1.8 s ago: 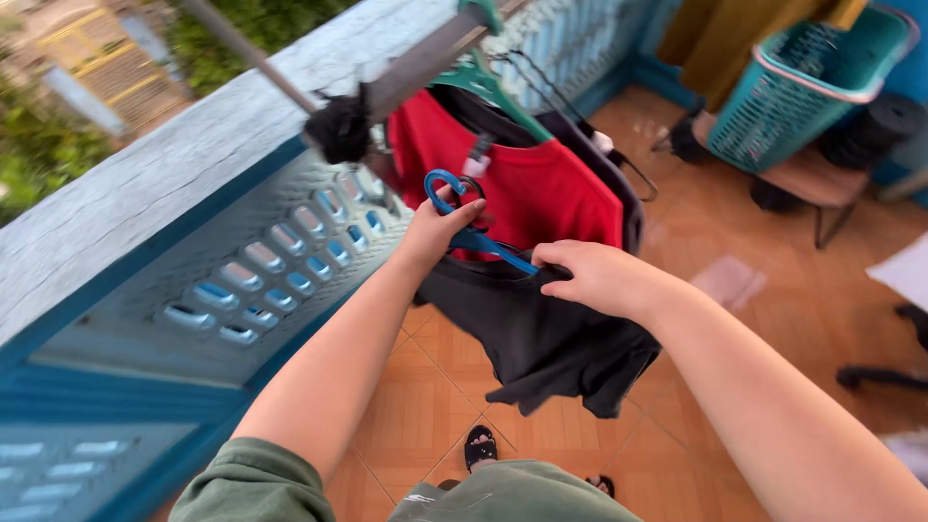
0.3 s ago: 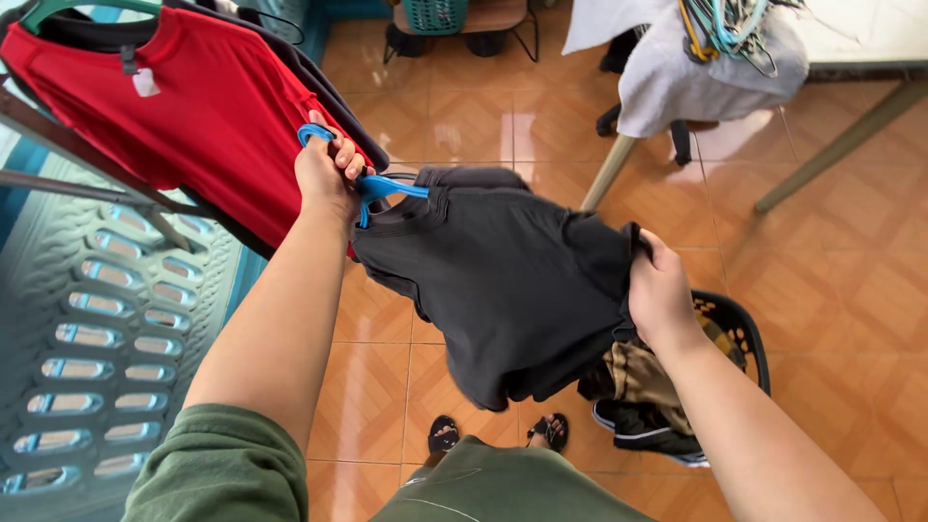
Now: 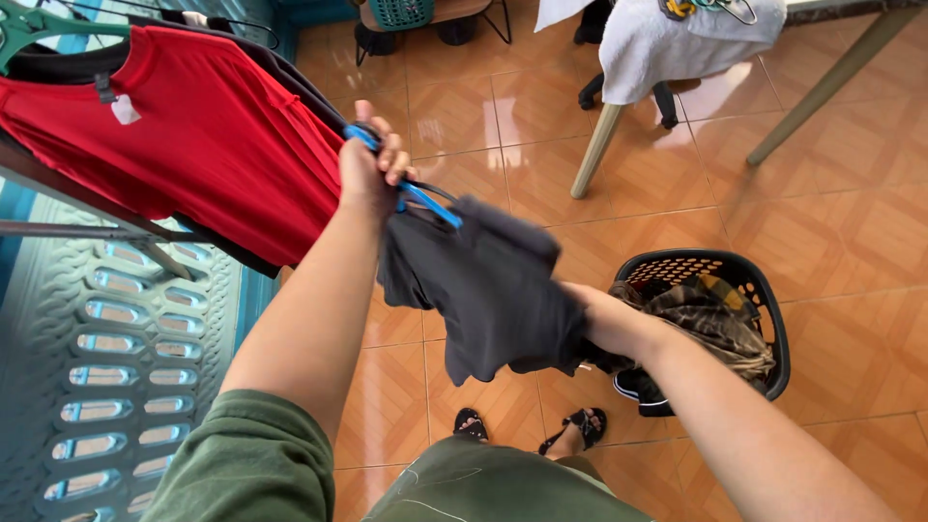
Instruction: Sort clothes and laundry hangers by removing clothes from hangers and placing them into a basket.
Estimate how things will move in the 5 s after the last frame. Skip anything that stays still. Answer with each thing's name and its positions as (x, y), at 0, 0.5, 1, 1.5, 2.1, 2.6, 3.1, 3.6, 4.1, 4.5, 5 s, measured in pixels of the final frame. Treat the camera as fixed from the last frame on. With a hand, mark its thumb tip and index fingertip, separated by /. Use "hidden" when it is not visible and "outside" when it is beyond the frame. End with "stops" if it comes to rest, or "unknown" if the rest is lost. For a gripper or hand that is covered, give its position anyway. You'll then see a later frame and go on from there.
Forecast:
blue and black plastic hangers: (406, 191) (441, 219) (423, 215) (530, 195) (332, 142) (322, 208) (549, 264) (592, 241) (595, 259) (590, 268) (592, 250)
dark gray and black shirts: (486, 290) (480, 310) (484, 301) (574, 278) (570, 214) (476, 294) (558, 325) (588, 333) (584, 351) (587, 345) (590, 328)
left hand: (359, 105)/(383, 137) (376, 66)/(427, 126) (368, 89)/(419, 126) (569, 85)/(549, 161) outside/(262, 100) (262, 115)/(275, 183) (607, 220)/(574, 246) (595, 244)/(595, 262) (563, 250)/(563, 261) (618, 247)/(592, 223) (620, 200)/(606, 223)
right hand: (560, 307)/(540, 284) (624, 207)/(596, 212) (638, 204)/(602, 197) (744, 261)/(733, 246) (635, 292)/(591, 286) (707, 276)/(675, 265) (657, 307)/(708, 251) (717, 336)/(704, 336) (730, 355)/(703, 347) (689, 358)/(667, 351) (662, 334)/(672, 340)

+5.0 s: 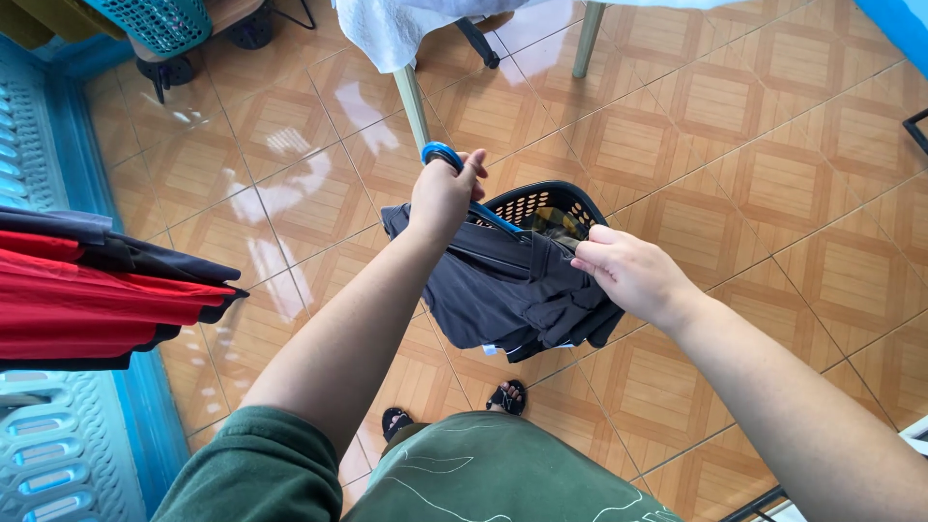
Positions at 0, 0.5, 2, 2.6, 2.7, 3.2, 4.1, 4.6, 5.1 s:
blue and black plastic hangers: (481, 213) (433, 209) (551, 255) (628, 227) (628, 234) (644, 239) (705, 211) (599, 211) (440, 229)
dark gray and black shirts: (515, 290) (512, 273) (513, 300) (537, 294) (536, 298) (529, 278) stops
left hand: (479, 153)/(481, 180) (415, 160)/(429, 163) (543, 180)/(558, 177) (491, 262)/(507, 223) (497, 266)/(518, 230) (474, 202)/(483, 195) (512, 276)/(526, 269) (509, 213)/(506, 213) (407, 236)/(420, 238)
right hand: (578, 263)/(589, 263) (604, 251)/(613, 226) (585, 256)/(582, 220) (634, 251)/(639, 247) (636, 257)/(648, 256) (657, 262)/(663, 266) (713, 235)/(699, 253) (609, 217)/(599, 232) (445, 242)/(444, 252)

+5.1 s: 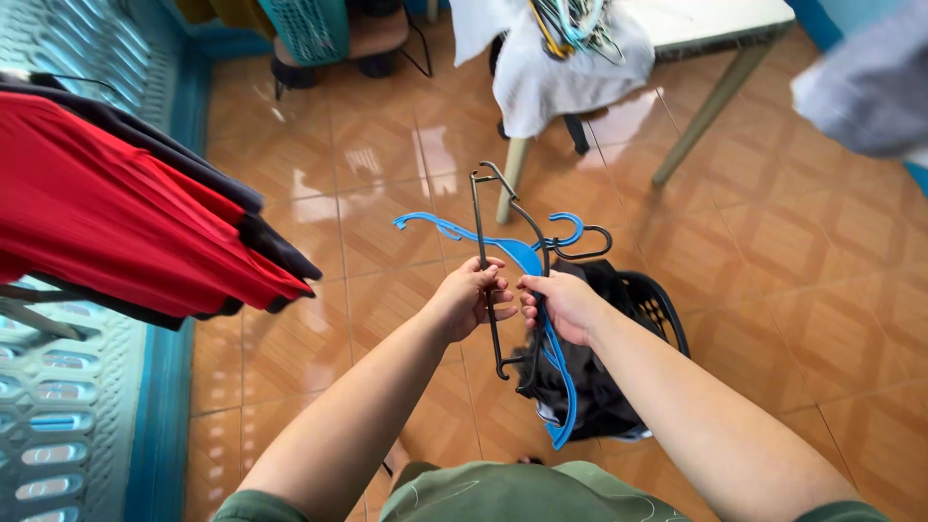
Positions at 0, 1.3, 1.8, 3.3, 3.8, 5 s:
blue and black plastic hangers: (525, 264) (456, 65) (487, 33) hidden hidden hidden
red shirt with black garment: (123, 210) (123, 210) (123, 210) (123, 210) (88, 311) (91, 319)
navy printed T-shirt: (174, 157) (174, 157) (174, 157) (174, 157) (174, 157) (152, 250)
left hand: (493, 262)/(500, 267) (276, 141)/(293, 133) (266, 82)/(269, 69) (174, 356)/(195, 340) (172, 370)/(189, 355) outside
right hand: (526, 277)/(522, 285) (440, 90)/(444, 87) (474, 47)/(481, 38) outside outside outside

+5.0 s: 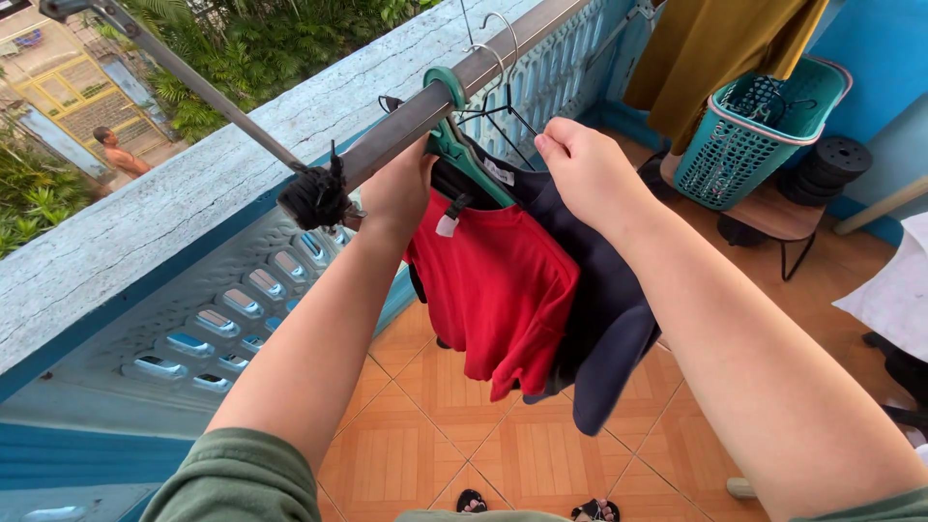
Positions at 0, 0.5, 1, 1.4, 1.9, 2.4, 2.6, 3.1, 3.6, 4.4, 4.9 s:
red shirt with black garment: (493, 283) (484, 278) (473, 254) (501, 310) (555, 355) (621, 466) (653, 461) (637, 508) (586, 488) (831, 410) (820, 476)
green plastic hangers: (457, 148) (436, 146) (404, 126) (495, 245) (589, 291) (700, 262) (654, 222) (644, 258) (660, 294) (646, 328) (742, 416)
navy printed T-shirt: (602, 304) (634, 297) (678, 355) (676, 384) (681, 407) (746, 347) (723, 348) (685, 394) (718, 417) (687, 413) (718, 500)
black wire hanger: (515, 113) (565, 127) (637, 188) (710, 254) (753, 337) (667, 241) (620, 204) (623, 237) (640, 274) (621, 312) (717, 398)
left hand: (433, 158)/(428, 121) (416, 125)/(424, 119) (388, 110)/(393, 114) (481, 226)/(470, 228) (592, 269)/(586, 280) (696, 271)/(690, 278) (659, 228)/(654, 233) (649, 255)/(640, 261) (656, 291)/(642, 302) (633, 329)/(646, 333) (726, 420)/(722, 419)
right hand: (537, 141)/(551, 158) (600, 162)/(609, 188) (672, 227)/(678, 257) (728, 299)/(722, 323) (726, 370)/(714, 388) (692, 408)/(736, 360) (666, 484)/(715, 428) (744, 451)/(731, 443) (783, 471)/(758, 460) (817, 408)/(789, 382) outside

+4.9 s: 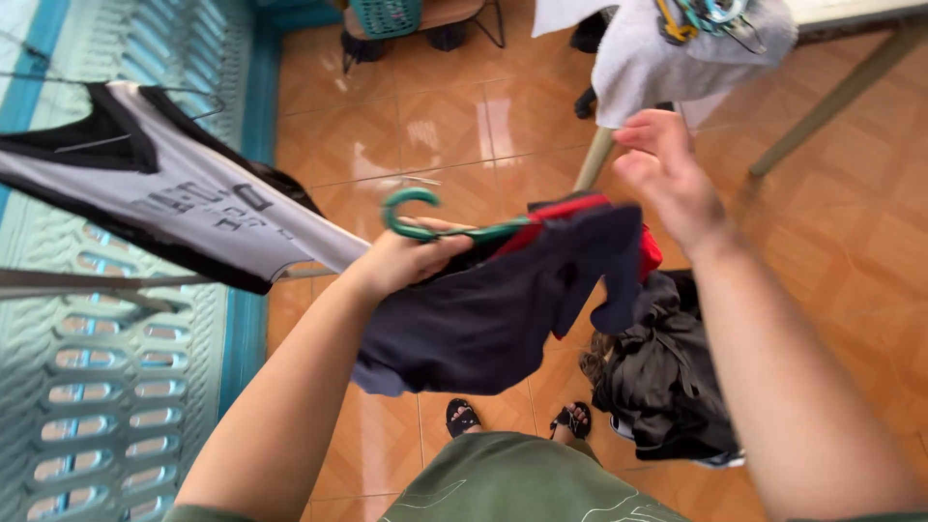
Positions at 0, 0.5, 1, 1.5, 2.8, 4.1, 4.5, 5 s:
red shirt with black garment: (558, 218) (727, 254) (772, 280) (769, 304) (762, 372) (774, 360) (771, 373) (738, 353)
green plastic hangers: (464, 232) (698, 197) (857, 299) (855, 357) (798, 393) (822, 363) (813, 359) (783, 358)
navy printed T-shirt: (486, 312) (627, 296) (712, 328) (694, 333) (691, 373) (683, 333) (695, 365) (676, 368)
black wire hanger: (450, 232) (723, 198) (905, 322) (889, 382) (817, 416) (803, 370) (794, 365) (767, 362)
left hand: (465, 243)/(471, 242) (627, 234)/(654, 164) (636, 216)/(647, 211) (612, 189)/(621, 186) (680, 282)/(669, 276) (675, 186)/(666, 194) (744, 291)/(726, 259) (709, 256)/(709, 262)
right hand: (611, 171)/(616, 131) (697, 226)/(690, 206) (818, 307)/(825, 305) (846, 369)/(840, 365) (850, 405)/(815, 423) (823, 387)/(817, 402) (804, 371)/(799, 379) (771, 364)/(762, 370)

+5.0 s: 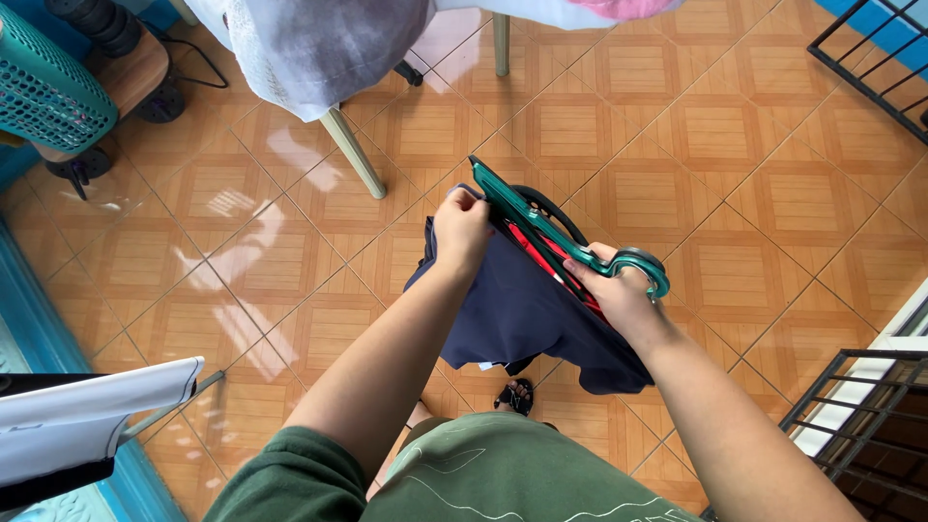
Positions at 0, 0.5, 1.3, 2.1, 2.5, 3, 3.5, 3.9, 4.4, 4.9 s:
red shirt with black garment: (551, 264) (547, 270) (542, 268) (546, 243) (629, 287) (552, 328) (518, 302) (548, 275) (536, 274) (536, 274)
green plastic hangers: (573, 249) (585, 242) (572, 251) (605, 232) (635, 165) (471, 255) (394, 282) (390, 272) (394, 274) (402, 296)
navy printed T-shirt: (522, 312) (520, 318) (496, 313) (515, 306) (528, 301) (530, 330) (494, 347) (480, 324) (487, 320) (474, 328)
black wire hanger: (566, 261) (570, 255) (561, 263) (591, 243) (594, 145) (450, 265) (377, 306) (394, 284) (400, 295) (405, 317)
left hand: (483, 202)/(487, 206) (464, 231)/(454, 219) (435, 223)/(440, 219) (424, 237)/(433, 236) (496, 235)/(493, 214) (545, 259)/(541, 241) (456, 249)/(450, 254) (392, 239)/(396, 240) (391, 230)/(393, 238) (396, 253)/(402, 257)
right hand: (568, 261)/(569, 269) (582, 259)/(585, 259) (577, 271)/(580, 275) (608, 241)/(605, 244) (617, 200)/(629, 197) (523, 269)/(513, 255) (565, 291)/(554, 283) (602, 227)/(593, 226) (527, 277)/(525, 259) (525, 292)/(520, 292)

